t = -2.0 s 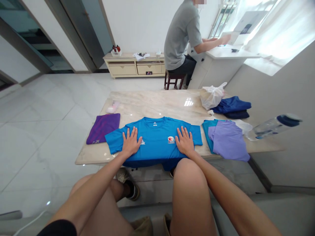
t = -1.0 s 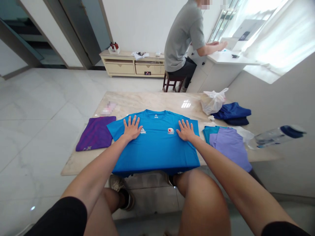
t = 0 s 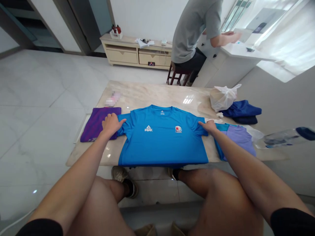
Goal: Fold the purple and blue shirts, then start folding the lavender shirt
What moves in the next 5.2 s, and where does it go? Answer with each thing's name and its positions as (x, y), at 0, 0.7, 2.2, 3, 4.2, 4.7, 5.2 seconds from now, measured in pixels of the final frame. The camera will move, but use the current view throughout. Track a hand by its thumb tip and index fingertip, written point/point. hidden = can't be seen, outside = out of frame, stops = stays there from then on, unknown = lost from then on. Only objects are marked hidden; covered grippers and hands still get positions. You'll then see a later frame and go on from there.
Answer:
bright blue T-shirt: (163, 136) (164, 138) (163, 137) (161, 135) (161, 133) (161, 131) (163, 126)
left hand: (124, 119)/(116, 116) (112, 117)/(109, 117) (150, 120)/(146, 113) (151, 110)/(147, 103) (152, 94)/(150, 89) (157, 94)/(155, 86) (142, 165)/(144, 150)

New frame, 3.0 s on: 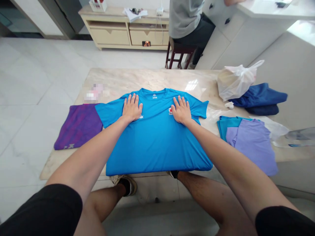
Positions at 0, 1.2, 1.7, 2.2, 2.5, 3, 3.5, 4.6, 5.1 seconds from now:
bright blue T-shirt: (157, 133) (158, 129) (157, 127) (156, 124) (157, 127) (159, 132) (155, 133) (149, 130) (149, 128)
left hand: (142, 104)/(138, 96) (144, 83)/(142, 76) (148, 83)/(146, 72) (131, 174)/(134, 155) (107, 179)/(114, 168) (103, 191)/(103, 192) (118, 147)/(120, 144) (125, 159)/(130, 152) (128, 158)/(132, 149)
right hand: (172, 106)/(174, 98) (171, 87)/(175, 81) (185, 98)/(179, 92) (204, 165)/(202, 150) (215, 170)/(205, 159) (222, 173)/(215, 173) (138, 111)/(137, 109) (116, 91)/(116, 88) (115, 84)/(116, 84)

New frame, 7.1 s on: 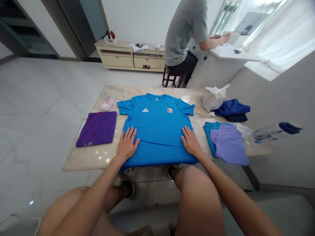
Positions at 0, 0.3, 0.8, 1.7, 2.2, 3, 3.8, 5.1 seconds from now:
bright blue T-shirt: (157, 130) (159, 131) (158, 136) (156, 135) (156, 134) (155, 133) (154, 133) (155, 137)
left hand: (138, 139)/(136, 129) (138, 141)/(135, 131) (137, 150)/(132, 146) (148, 136)/(146, 136) (147, 136)/(145, 137) (148, 139)/(145, 139) (135, 139)/(133, 138) (109, 130)/(109, 134)
right hand: (181, 136)/(181, 127) (181, 138)/(180, 128) (192, 136)/(189, 134) unknown

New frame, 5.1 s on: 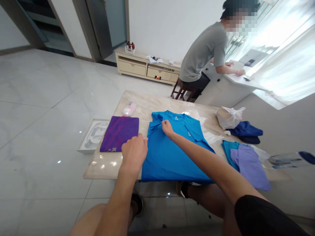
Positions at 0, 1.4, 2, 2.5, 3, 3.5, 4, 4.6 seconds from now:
left hand: (145, 138)/(141, 141) (168, 126)/(168, 125) (169, 130)/(169, 124) (165, 156)/(162, 143) (150, 156)/(147, 150) (170, 155)/(169, 143) (169, 146)/(165, 135) (166, 155)/(162, 142)
right hand: (163, 122)/(161, 124) (191, 151)/(191, 153) (190, 151)/(190, 153) (190, 152)/(190, 154) (189, 152)/(189, 152) (197, 145)/(193, 140) (199, 148)/(198, 138) (196, 158)/(193, 146)

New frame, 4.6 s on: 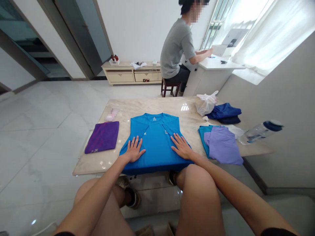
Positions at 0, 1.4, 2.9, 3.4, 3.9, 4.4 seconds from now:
bright blue T-shirt: (156, 143) (157, 148) (154, 126) stops
left hand: (145, 149)/(142, 139) (139, 134)/(136, 133) (132, 130)/(137, 128) (131, 130)/(135, 128) (131, 134)/(135, 134) (128, 144)/(128, 143)
right hand: (171, 147)/(170, 137) (174, 130)/(176, 127) (175, 128)/(172, 126) (176, 130)/(172, 129) (175, 134)/(174, 135) (180, 142)/(178, 141)

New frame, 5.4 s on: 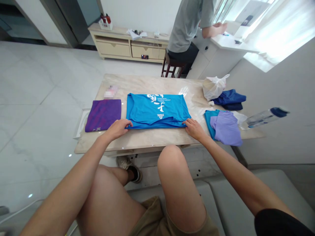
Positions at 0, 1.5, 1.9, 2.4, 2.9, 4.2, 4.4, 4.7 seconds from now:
bright blue T-shirt: (157, 111) (158, 115) (158, 115) (160, 116) (158, 117) (157, 122) (157, 122) (160, 123)
left hand: (126, 129)/(132, 127) (142, 129)/(144, 123) (144, 127)/(144, 127) (143, 129)/(142, 130) (150, 123)/(147, 113) (124, 125)/(128, 126) (124, 125)/(129, 127) unknown
right hand: (186, 126)/(182, 125) (182, 126)/(180, 123) (179, 125)/(177, 125) (182, 129)/(181, 130) (175, 119)/(174, 112) (133, 102)/(132, 101) stops

